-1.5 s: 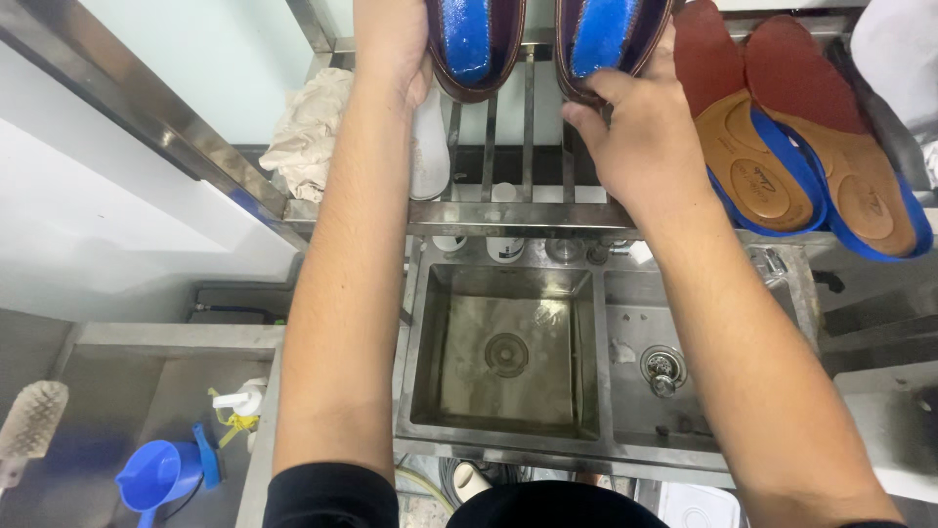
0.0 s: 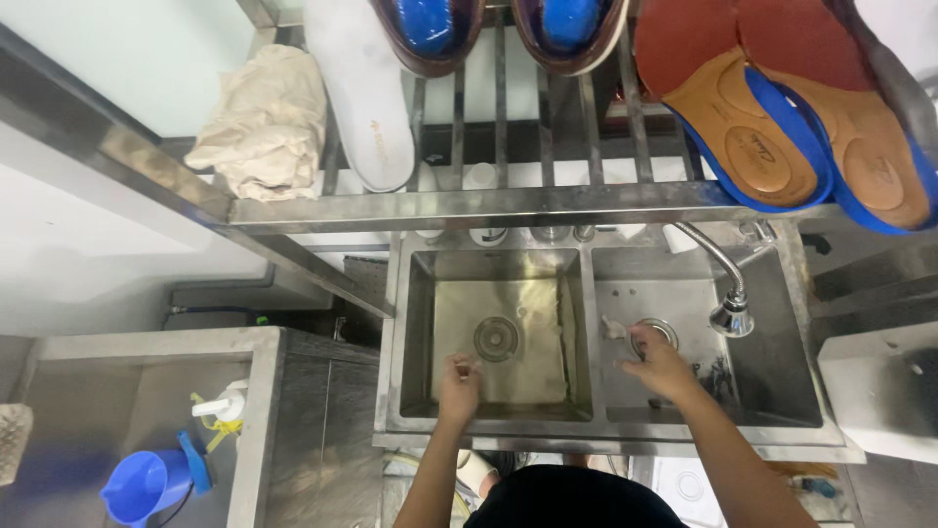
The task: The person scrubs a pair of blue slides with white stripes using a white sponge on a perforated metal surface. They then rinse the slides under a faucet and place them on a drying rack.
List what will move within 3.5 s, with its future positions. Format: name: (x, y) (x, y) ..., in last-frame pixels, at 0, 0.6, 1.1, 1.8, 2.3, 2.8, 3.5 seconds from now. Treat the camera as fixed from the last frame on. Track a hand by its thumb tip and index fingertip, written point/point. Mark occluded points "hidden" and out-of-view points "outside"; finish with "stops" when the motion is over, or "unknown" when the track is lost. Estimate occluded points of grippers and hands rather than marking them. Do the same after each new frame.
left hand: (475, 360)/(473, 363) (608, 255)/(600, 237) (659, 313)/(663, 317) (658, 339)/(678, 338) (615, 315)/(622, 310) (672, 331)/(680, 346) (571, 308)/(575, 312)
right hand: (623, 355)/(640, 341) (697, 359)/(673, 357) (685, 351)/(670, 344) (696, 344)/(677, 339) (662, 338)/(658, 335) (692, 345)/(683, 346) (620, 342)/(615, 347)

